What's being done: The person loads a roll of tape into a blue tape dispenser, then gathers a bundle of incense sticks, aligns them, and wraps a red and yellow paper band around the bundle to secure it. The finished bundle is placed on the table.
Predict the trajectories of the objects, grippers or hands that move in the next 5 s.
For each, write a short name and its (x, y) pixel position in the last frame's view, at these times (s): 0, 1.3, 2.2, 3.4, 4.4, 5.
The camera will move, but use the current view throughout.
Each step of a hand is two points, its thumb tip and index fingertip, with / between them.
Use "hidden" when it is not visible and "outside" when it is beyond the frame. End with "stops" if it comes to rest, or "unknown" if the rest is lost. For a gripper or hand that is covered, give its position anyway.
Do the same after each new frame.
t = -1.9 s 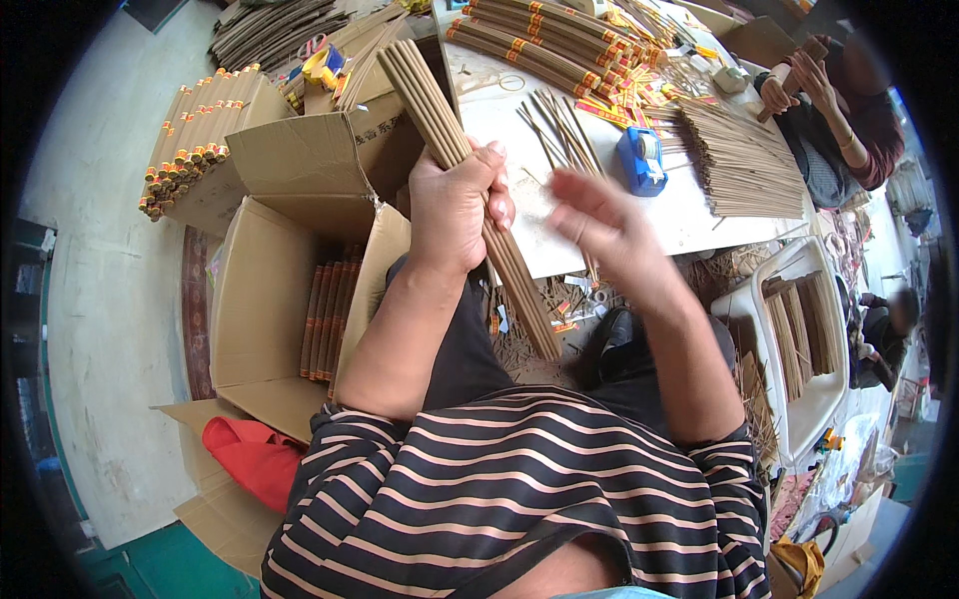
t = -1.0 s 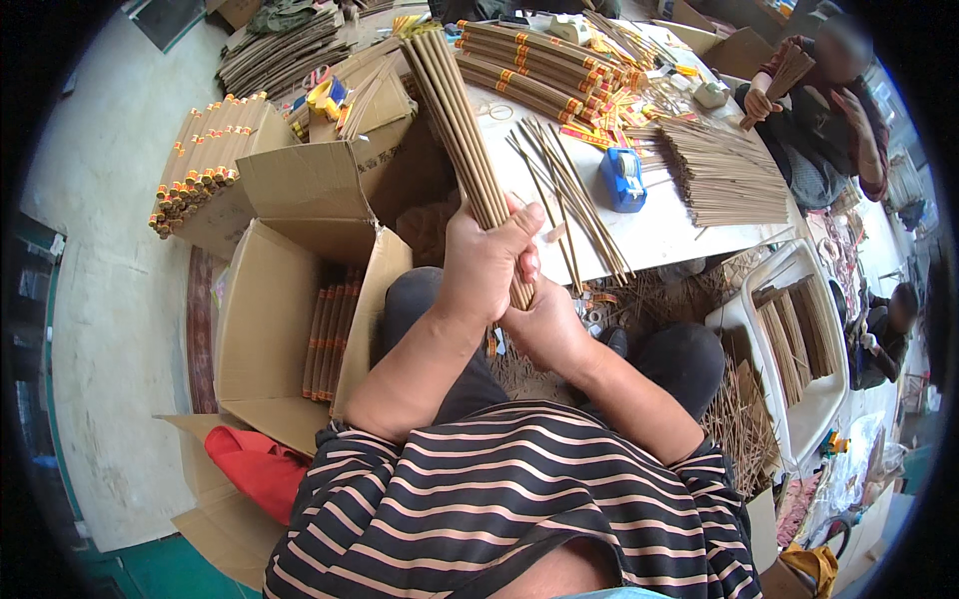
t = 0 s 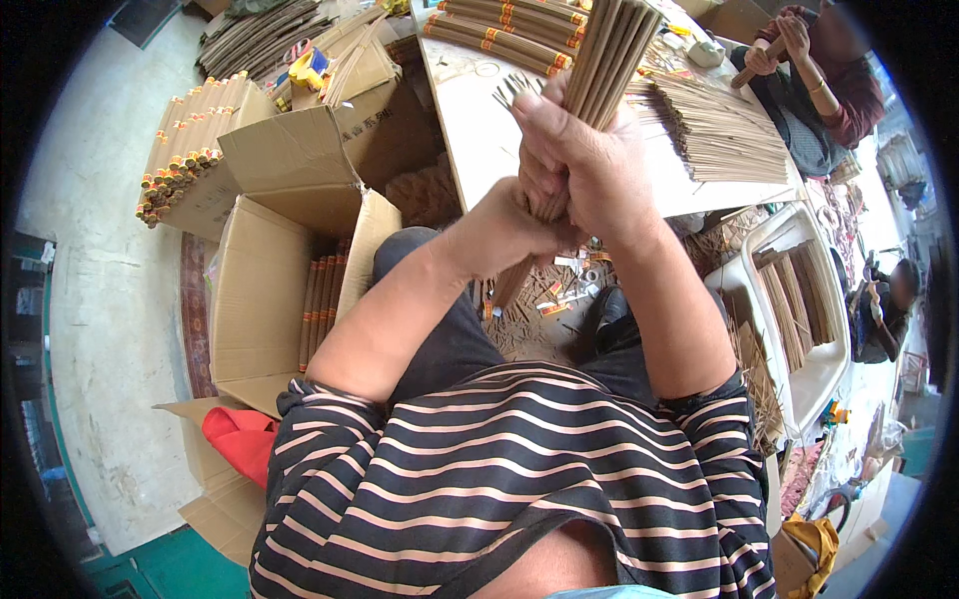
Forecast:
bundle of brown incense sticks: (557, 172) (488, 183) (477, 203) (511, 234) (516, 290) (525, 290)
red and yellow paper band: hidden hidden (528, 255) (539, 242) (532, 301) (518, 303)
left hand: (583, 239)/(577, 230) (509, 226)/(488, 220) (504, 266)/(507, 219) (535, 276)/(536, 259) (537, 323)/(531, 302) (539, 332)/(526, 306)
right hand: (518, 98)/(546, 131) (598, 3)/(570, 10) (549, 199)/(550, 203) (532, 255)/(529, 247) (542, 297)/(536, 293) (522, 299)/(534, 303)

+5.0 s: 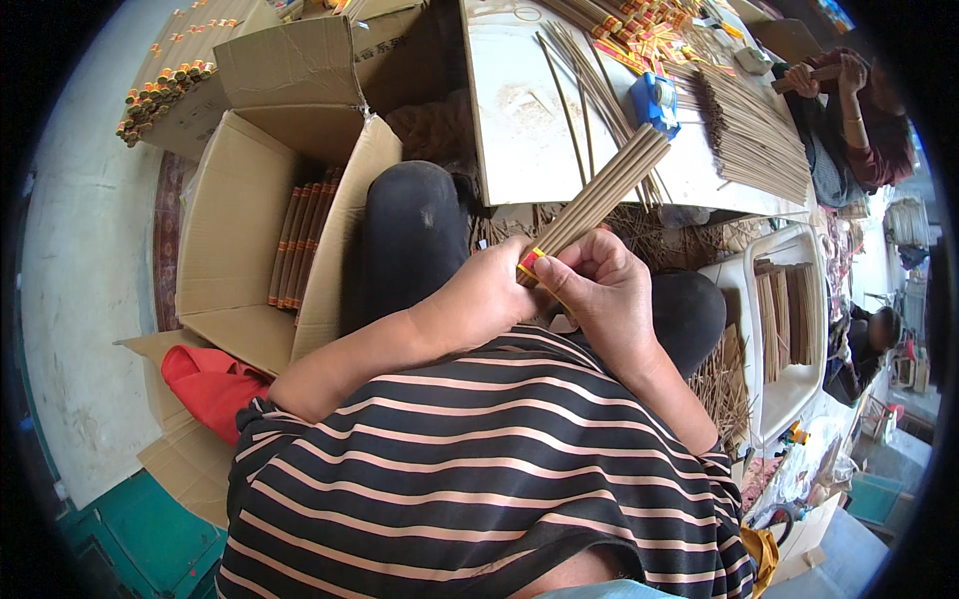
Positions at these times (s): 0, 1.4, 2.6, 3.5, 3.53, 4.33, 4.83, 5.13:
bundle of brown incense sticks: (542, 252) (540, 240) (574, 272) (574, 266) (573, 265) (575, 259) (571, 242) (568, 238)
red and yellow paper band: (532, 264) (536, 256) (557, 292) (532, 272) (531, 271) (549, 281) (556, 270) (554, 273)
left hand: (549, 299)/(537, 268) (526, 246)/(533, 271) (543, 281)/(510, 204) (551, 274)/(560, 296) (550, 274)/(561, 292) (544, 297)/(556, 232) (536, 271)/(554, 214) (535, 269)/(550, 208)
right hand: (542, 262)/(553, 268) (541, 260)/(572, 261) (557, 310)/(535, 266) (563, 284)/(556, 260) (563, 283)/(556, 260) (570, 259)/(563, 254) (569, 234)/(566, 247) (556, 247)/(561, 239)

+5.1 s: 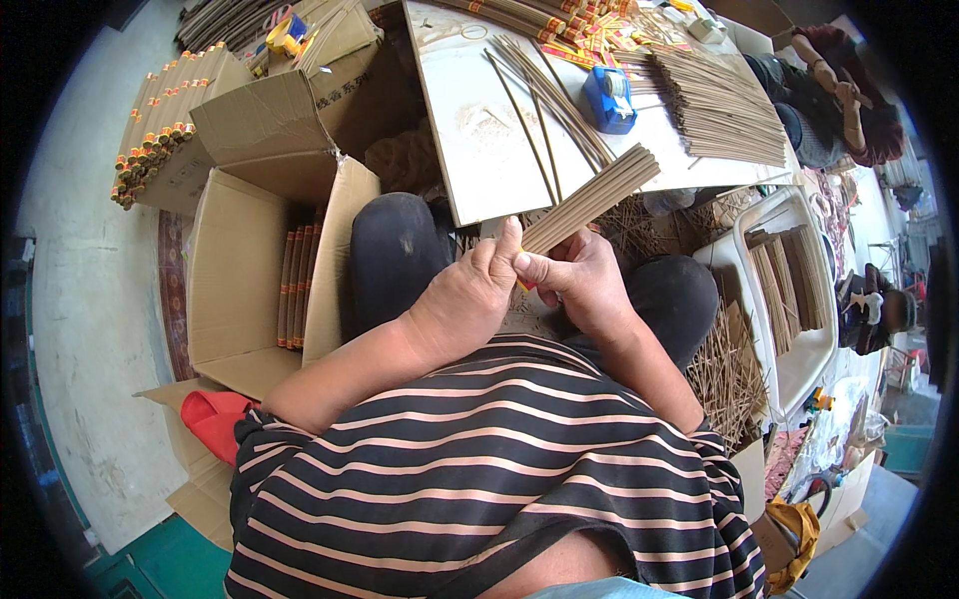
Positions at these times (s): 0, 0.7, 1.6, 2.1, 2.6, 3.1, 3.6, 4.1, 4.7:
bundle of brown incense sticks: (532, 244) (525, 258) (540, 260) (546, 193) (563, 96) (591, 87) stops
red and yellow paper band: (523, 280) (511, 276) (519, 277) (521, 227) (568, 88) hidden hidden hidden hidden
left hand: (508, 279)/(510, 218) (521, 303)/(514, 237) (516, 272)/(526, 277) (527, 228)/(531, 225) (566, 78)/(579, 98) (614, 67)/(615, 77) (620, 73)/(619, 83) stops
right hand: (517, 255)/(526, 246) (519, 278)/(522, 243) (587, 150)/(564, 169) (553, 102)/(554, 124) (624, 114)/(628, 120) (615, 116)/(619, 120) (631, 135)/(629, 141) (624, 140)/(620, 146) (623, 140)/(622, 144)

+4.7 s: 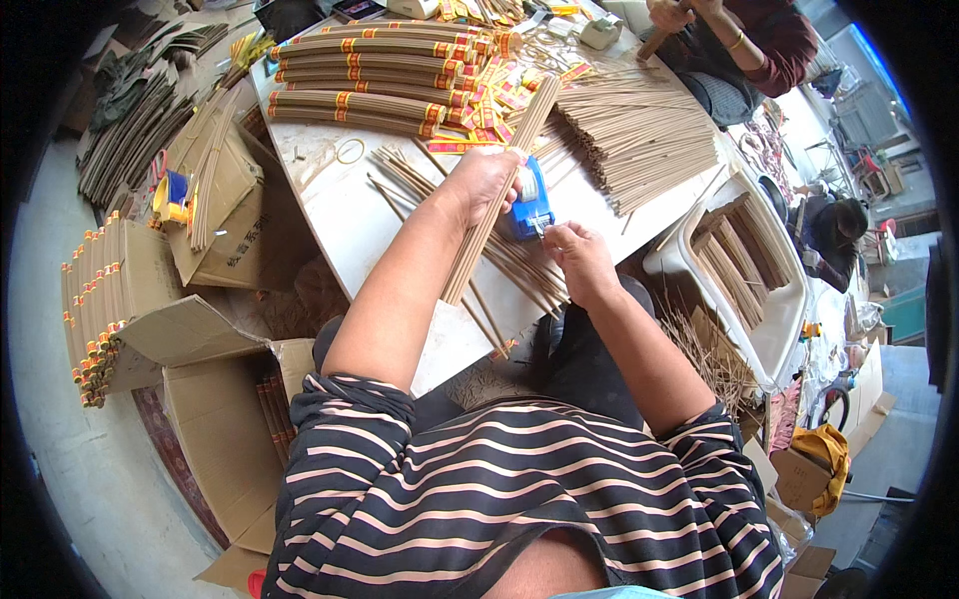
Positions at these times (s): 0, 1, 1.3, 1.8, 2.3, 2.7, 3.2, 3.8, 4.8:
bundle of brown incense sticks: (499, 189) (490, 215) (527, 317) (534, 385) (524, 377) (527, 377) (526, 386) (535, 396) (524, 392)
red and yellow paper band: hidden (502, 188) (535, 303) (545, 374) (533, 365) (536, 362) (536, 373) (538, 390) (527, 394)
piece of clear tape: (541, 228) (582, 250) (562, 314) (564, 380) hidden hidden hidden hidden hidden
left hand: (527, 155)/(526, 167) (511, 188)/(511, 206) (557, 323)/(556, 310) (567, 398)/(570, 371) (558, 384)/(562, 355) (560, 381)/(563, 351) (560, 404)/(564, 376) (552, 410)/(562, 402) (515, 392)/(545, 375)
right hand: (546, 231)/(545, 234) (586, 244)/(583, 250) (573, 322)/(570, 324) (569, 389)/(566, 387) (552, 383)/(556, 375) (550, 378)/(562, 363) (551, 385)/(568, 370) (548, 404)/(566, 379) (554, 421)/(550, 376)

